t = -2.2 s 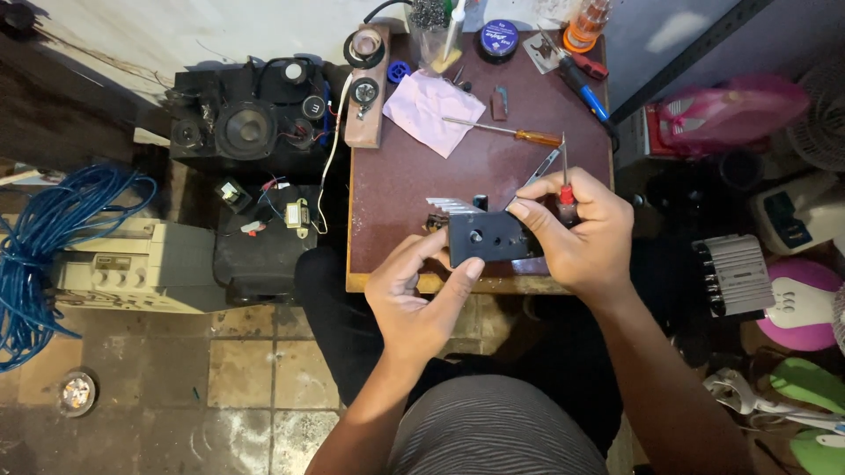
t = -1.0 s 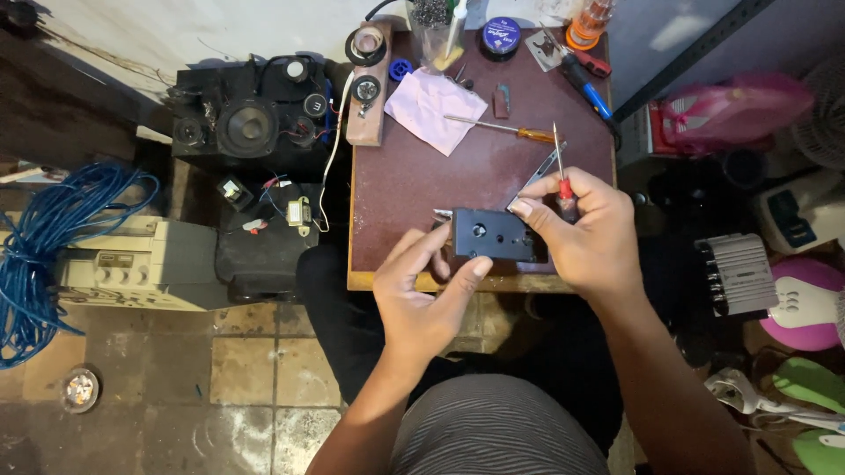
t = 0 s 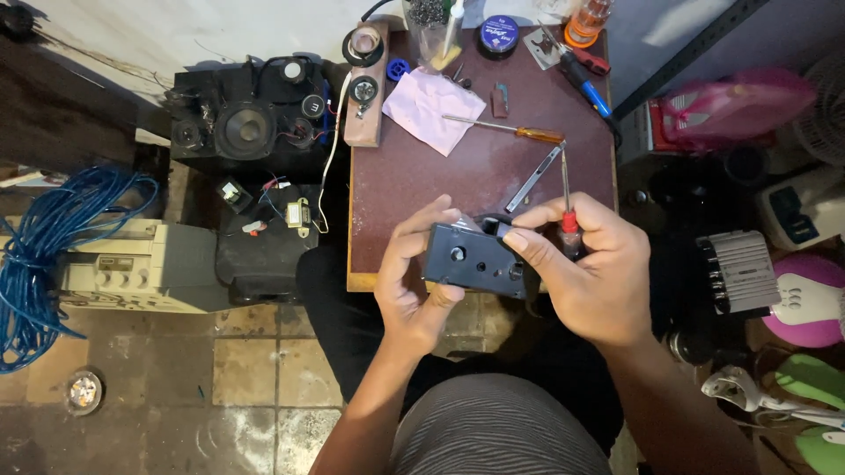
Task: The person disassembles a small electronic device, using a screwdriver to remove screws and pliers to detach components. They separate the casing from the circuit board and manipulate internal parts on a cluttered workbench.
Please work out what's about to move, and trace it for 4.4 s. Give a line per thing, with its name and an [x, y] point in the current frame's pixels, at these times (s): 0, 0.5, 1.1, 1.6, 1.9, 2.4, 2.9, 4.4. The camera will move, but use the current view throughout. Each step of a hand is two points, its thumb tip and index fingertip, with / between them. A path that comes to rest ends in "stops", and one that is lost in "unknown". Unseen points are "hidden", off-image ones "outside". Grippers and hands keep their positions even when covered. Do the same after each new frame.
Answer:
black plastic faceplate: [478, 260] [484, 242] [493, 267] [491, 272] [490, 277] [466, 284] [469, 314] [495, 344]
circuit board with heatsink: [462, 222] [431, 248] [475, 230] [486, 236] [491, 239] [503, 246] [516, 285] [524, 374]
red and black handled screwdriver: [569, 219] [516, 227] [538, 253] [542, 268] [543, 278] [509, 319] [646, 365] [600, 452]
left hand: [464, 293]/[453, 242] [470, 258]/[454, 232] [477, 281]/[465, 253] [478, 296]/[467, 255] [481, 296]/[467, 259] [489, 295]/[479, 268] [489, 329]/[463, 273] [507, 390]/[504, 278]
right hand: [511, 229]/[519, 221] [476, 278]/[485, 232] [481, 285]/[510, 254] [486, 288]/[509, 260] [484, 294]/[511, 266] [495, 295]/[494, 296] [549, 343]/[636, 287] [528, 390]/[564, 388]

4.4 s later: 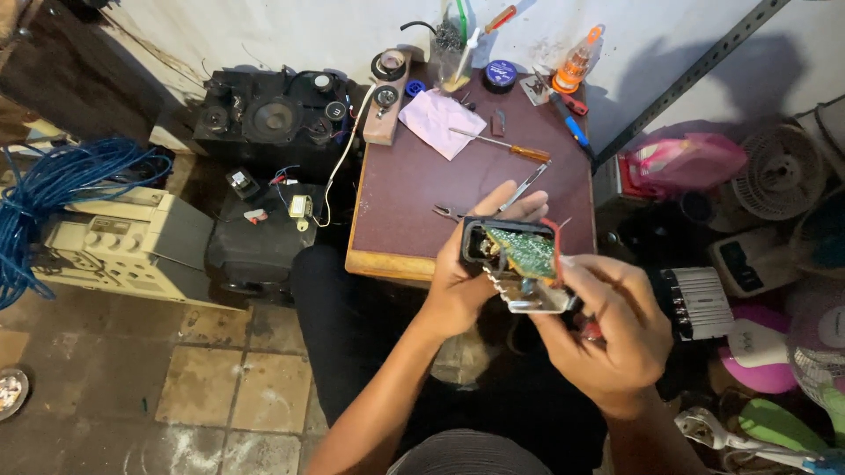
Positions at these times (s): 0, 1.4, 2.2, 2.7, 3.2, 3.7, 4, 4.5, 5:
black plastic faceplate: [502, 237] [451, 225] [456, 229] [460, 229] [461, 244] [464, 255] [456, 252] [480, 220] [465, 233]
circuit board with heatsink: [526, 264] [492, 267] [489, 280] [502, 272] [510, 270] [510, 267] [497, 258] [519, 247] [494, 279]
red and black handled screwdriver: [590, 327] [533, 300] [531, 320] [549, 303] [564, 280] [564, 263] [547, 243] [564, 253] [546, 309]
left hand: [512, 269]/[511, 187] [434, 241]/[467, 200] [422, 230]/[477, 214] [436, 228]/[479, 222] [452, 211]/[470, 265] [446, 217]/[459, 268] [437, 217]/[448, 263] [472, 228]/[481, 213] [435, 231]/[477, 226]
right hand: [527, 286]/[560, 267] [480, 289]/[509, 240] [470, 296]/[490, 274] [493, 292]/[499, 286] [500, 276]/[512, 276] [506, 263]/[516, 271] [489, 249]/[496, 254] [516, 240]/[521, 252] [486, 315]/[496, 274]

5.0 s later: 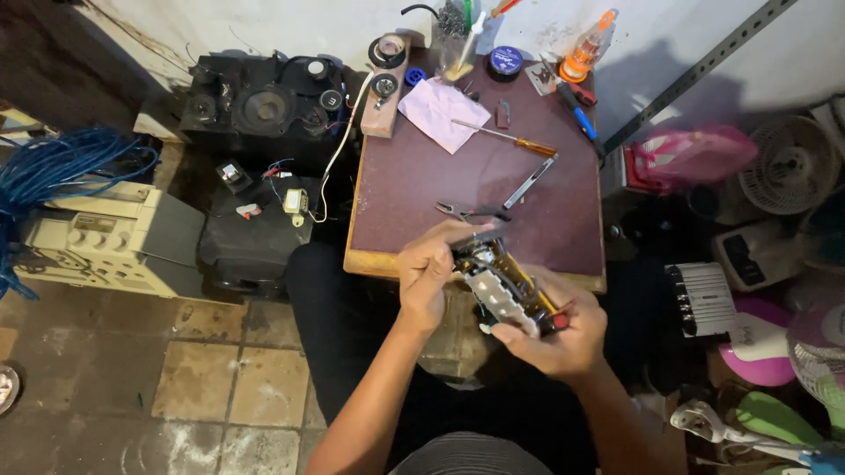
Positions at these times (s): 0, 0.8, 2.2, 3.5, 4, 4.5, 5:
black plastic faceplate: [477, 241] [476, 265] [480, 232] [482, 229] [487, 274] [467, 244] [467, 218]
circuit board with heatsink: [506, 289] [500, 304] [517, 267] [507, 258] [518, 280] hidden hidden
red and black handled screwdriver: [560, 319] [545, 334] [563, 268] [563, 258] [545, 264] [532, 269] [549, 168]
left hand: [444, 240]/[489, 232] [438, 264]/[482, 246] [476, 240]/[488, 218] [442, 245]/[460, 191] [525, 328]/[500, 205] [510, 270]/[454, 177] [505, 240]/[433, 161]
right hand: [496, 324]/[507, 281] [478, 328]/[505, 279] [509, 263]/[527, 284] [524, 249]/[525, 268] [523, 271]/[515, 311] [529, 231]/[515, 240] [554, 156]/[531, 156]

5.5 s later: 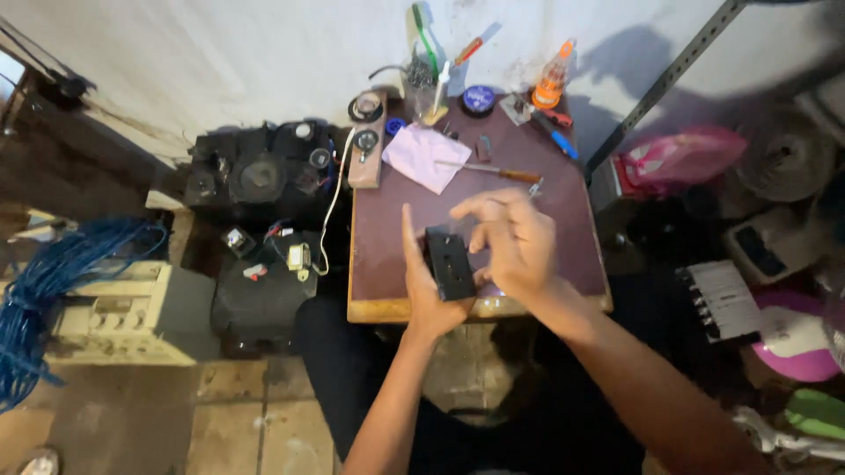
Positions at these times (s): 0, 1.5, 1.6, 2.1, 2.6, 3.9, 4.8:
black plastic faceplate: [450, 264] [409, 245] [417, 242] [435, 240] [437, 244] [446, 246] [417, 242]
black-handled pliers: hidden [479, 246] [492, 227] [480, 240] [497, 231] [496, 236] [514, 235]
left hand: [487, 275]/[399, 206] [450, 250]/[366, 196] [456, 254]/[375, 194] [475, 251]/[392, 185] [475, 255]/[394, 187] [476, 252]/[403, 176] [401, 254]/[451, 195]
right hand: [479, 207]/[458, 211] [474, 263]/[484, 235] [487, 247]/[494, 218] [481, 253]/[466, 214] [484, 233]/[482, 207] [492, 251]/[482, 202] [512, 259]/[503, 232]

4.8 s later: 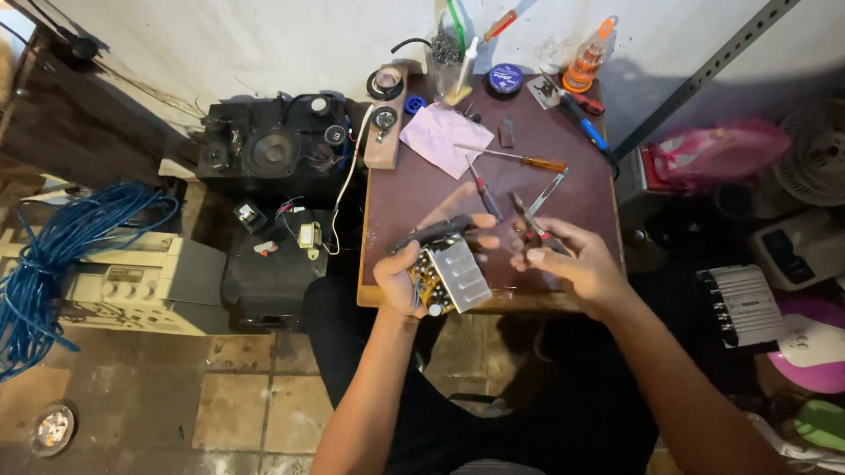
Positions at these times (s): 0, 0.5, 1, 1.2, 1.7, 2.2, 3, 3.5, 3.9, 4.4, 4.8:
black plastic faceplate: [433, 234] [429, 247] [441, 259] [450, 264] [451, 264] [472, 229] [469, 220] [493, 225] [480, 244] [493, 214] [487, 219]
circuit board with heatsink: [446, 277] [448, 290] [445, 302] [452, 306] [453, 307] [458, 265] [453, 253] [470, 259] [474, 290] [482, 278] [481, 280]
black-handled pliers: [533, 230] [538, 253] [536, 256] [532, 260] [528, 269] [540, 254] [509, 251] hidden hidden hidden [533, 283]
left hand: [416, 246]/[471, 185] [403, 278]/[475, 191] [433, 286]/[486, 207] [449, 291]/[493, 214] [452, 288]/[495, 213] [476, 264]/[456, 245] [453, 244]/[462, 235] [501, 285]/[492, 266] [501, 297]/[497, 257] [509, 286]/[503, 269] [517, 280]/[512, 258]
right hand: [530, 255]/[521, 225] [534, 263]/[520, 236] [538, 263]/[518, 228] [537, 271]/[512, 231] [540, 275]/[519, 252] [532, 264]/[524, 245] [502, 268]/[509, 243] [483, 219]/[469, 223] [461, 249]/[459, 235] [478, 208]/[479, 227] [477, 219]/[467, 219]

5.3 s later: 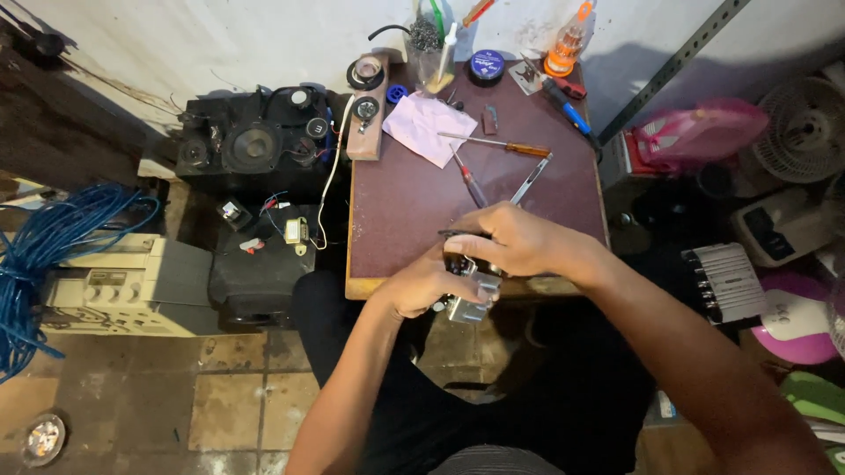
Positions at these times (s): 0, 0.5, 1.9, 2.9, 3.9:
black plastic faceplate: [466, 236] [476, 236] [499, 199] [514, 193] [440, 204]
circuit board with heatsink: [469, 286] [471, 287] [451, 280] [416, 254] [434, 252]
left hand: [495, 299]/[493, 249] [492, 313]/[506, 264] [479, 303]/[491, 250] [393, 245]/[426, 213] [443, 252]/[415, 227]
right hand: [449, 239]/[450, 252] [462, 215]/[486, 255] [512, 150]/[468, 192] [524, 159]/[480, 183] [424, 186]/[439, 198]

